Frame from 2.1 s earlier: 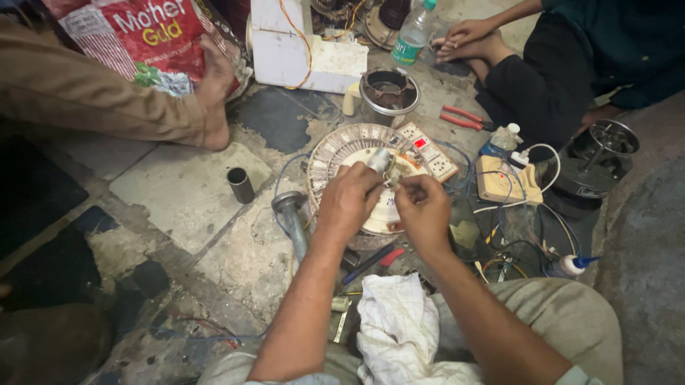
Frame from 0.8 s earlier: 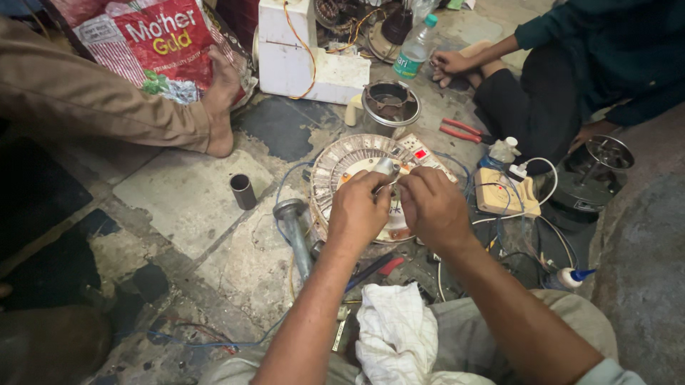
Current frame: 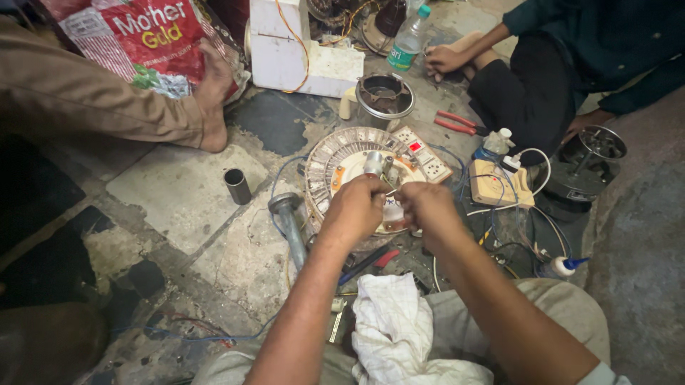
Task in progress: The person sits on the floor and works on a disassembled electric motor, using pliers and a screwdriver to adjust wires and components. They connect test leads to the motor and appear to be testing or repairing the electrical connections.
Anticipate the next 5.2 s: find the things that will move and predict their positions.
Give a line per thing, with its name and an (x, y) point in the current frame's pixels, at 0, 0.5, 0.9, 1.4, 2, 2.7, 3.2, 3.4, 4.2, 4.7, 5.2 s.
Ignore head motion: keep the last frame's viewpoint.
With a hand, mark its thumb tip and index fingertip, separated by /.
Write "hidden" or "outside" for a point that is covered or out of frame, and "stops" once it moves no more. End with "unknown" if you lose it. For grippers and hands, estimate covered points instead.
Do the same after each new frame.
left hand: (382, 196)/(389, 189) (382, 198)/(395, 187) (378, 197)/(393, 186) (376, 196)/(392, 185) (378, 196)/(392, 185) (381, 177)/(379, 169) (365, 173)/(353, 159) (362, 176)/(357, 172) (337, 183)/(331, 179) (365, 171)/(356, 181) (362, 166)/(356, 176)
right hand: (402, 189)/(401, 195) (405, 201)/(409, 193) (409, 191)/(409, 193) (405, 187)/(400, 193) (401, 195)/(406, 189) (403, 179)/(410, 185) (366, 307)/(361, 302) (358, 292)/(349, 280) (362, 297)/(359, 282) (362, 296)/(360, 287) (356, 293)/(354, 285)

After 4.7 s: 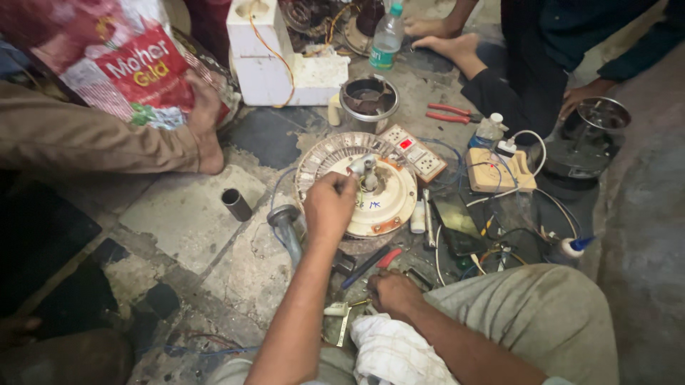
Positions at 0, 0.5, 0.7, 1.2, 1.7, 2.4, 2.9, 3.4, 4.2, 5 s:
left hand: (354, 176)/(349, 185) (354, 170)/(349, 181) (343, 173)/(339, 172) (332, 175)/(331, 170) (317, 160)/(314, 156) (352, 189)/(363, 178) (371, 187)/(367, 173) (376, 186)/(373, 173) (323, 153)/(307, 137) (312, 241)/(284, 242)
right hand: (371, 297)/(369, 288) (364, 295)/(362, 287) (364, 298)/(361, 286) (365, 298)/(361, 288) (363, 295)/(360, 285) (407, 187)/(408, 180) (388, 186)/(379, 172) (397, 182)/(394, 174) (501, 135)/(492, 138) (379, 298)/(374, 286)

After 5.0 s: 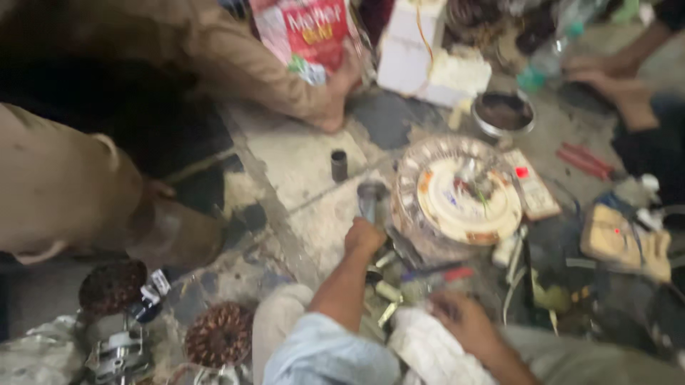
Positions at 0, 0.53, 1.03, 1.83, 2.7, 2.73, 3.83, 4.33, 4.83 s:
steel-handled hammer: (394, 255) (394, 255) (381, 250) (309, 221) (316, 228) (316, 228) (297, 215) stops
flanged steel rod: (369, 219) (324, 221) (318, 205) stops
yellow test leads with plug: hidden hidden hidden (359, 260) (372, 264) (376, 263) (369, 193) (337, 179) (340, 184)
left hand: (386, 227)/(361, 217) (337, 213)/(328, 200) (362, 261)/(362, 253) (314, 222)/(317, 208) (324, 223)/(318, 212) (324, 222)/(318, 212) (366, 197)/(360, 201) (336, 187)/(345, 192) (342, 195)/(343, 191)
right hand: (429, 306)/(428, 293) (420, 298)/(424, 279) (444, 299)/(444, 271) (364, 281)/(360, 275) (361, 263)/(355, 270) (366, 259)/(358, 267) (395, 303)/(398, 283) (633, 280)/(639, 275) (586, 350)/(591, 336)

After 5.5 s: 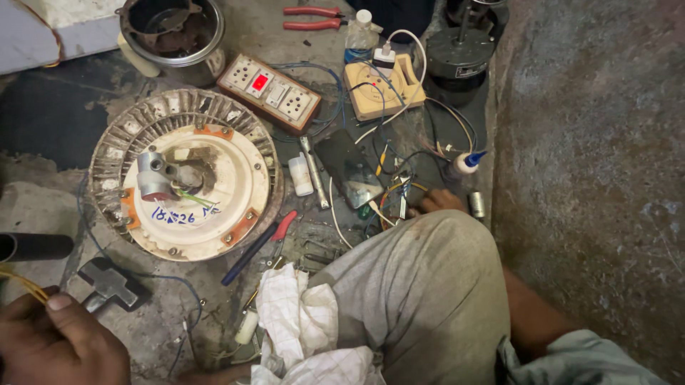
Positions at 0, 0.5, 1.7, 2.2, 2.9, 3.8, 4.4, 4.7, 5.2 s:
yellow test leads with plug: (41, 295) (43, 288) (64, 303) (35, 306) (29, 312) (46, 301) (31, 302) (91, 278) (108, 279)
left hand: (61, 319)/(53, 313) (63, 290)/(54, 286) (82, 285)/(60, 286) (58, 304)/(91, 302) (43, 320)/(44, 312) (56, 304)/(48, 304) (42, 308)/(40, 304) (102, 282)/(82, 281) (119, 273)/(99, 275)
right hand: (404, 211)/(416, 205) (433, 213)/(445, 194) (457, 167)/(454, 147) (493, 138)/(518, 96) (427, 60)/(415, 34) (490, 63)/(473, 77) (465, 16)/(463, 18) (471, 21)/(463, 15) (471, 78)/(476, 61)

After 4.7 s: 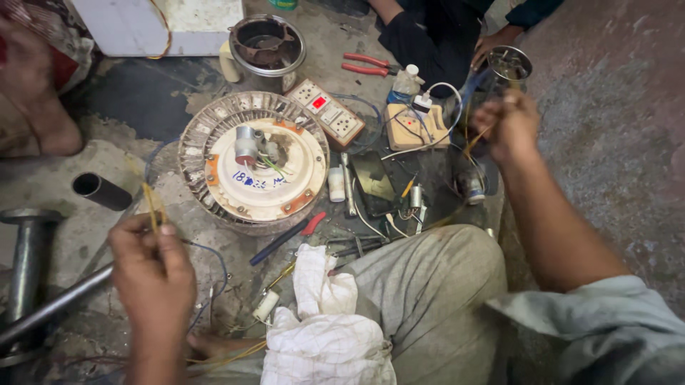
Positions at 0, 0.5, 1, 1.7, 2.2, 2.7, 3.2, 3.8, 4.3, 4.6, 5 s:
yellow test leads with plug: (158, 222) (165, 230) (187, 212) (175, 214) (187, 219) (182, 223) (186, 234) (196, 223) (293, 228) (290, 235) (299, 245)
left hand: (166, 228)/(149, 224) (176, 227)/(161, 224) (193, 221)/(191, 213) (175, 229)/(168, 217) (185, 228)/(175, 213) (184, 228)/(168, 219) (184, 234)/(170, 227) (211, 226)/(196, 222) (297, 235)/(287, 232) (186, 208)/(185, 194) (231, 195)/(224, 186)
right hand: (498, 87)/(492, 82) (492, 132)/(498, 120) (384, 186)/(392, 170) (394, 179)/(400, 160) (379, 159)/(384, 152) (367, 111)/(366, 100) (356, 120)/(355, 117) (345, 182)/(343, 180) (308, 231)/(299, 233) (362, 171)/(356, 173) (352, 193)/(346, 195)

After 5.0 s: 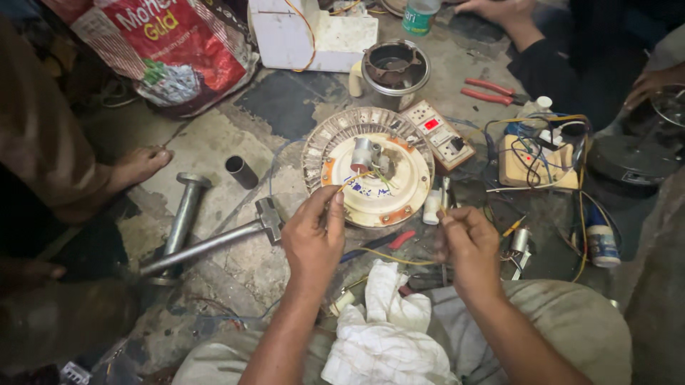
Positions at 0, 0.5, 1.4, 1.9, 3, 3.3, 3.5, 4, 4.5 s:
yellow test leads with plug: (385, 256) (383, 259) (377, 253) (386, 246) (401, 222) (400, 222) (401, 222) (386, 225) (378, 234)
left hand: (338, 196)/(333, 187) (344, 193)/(341, 184) (308, 182)/(304, 170) (312, 185)/(307, 172) (362, 168)/(359, 158) (363, 171)/(359, 157) (364, 173)/(359, 158) (300, 193)/(294, 178) (297, 218)/(296, 202)
right hand: (448, 219)/(441, 219) (427, 229)/(424, 227) (442, 223)/(438, 219) (458, 208)/(457, 198) (445, 150)/(443, 148) (445, 150)/(442, 149) (444, 150)/(440, 149) (455, 141)/(454, 138) (428, 156)/(422, 147)

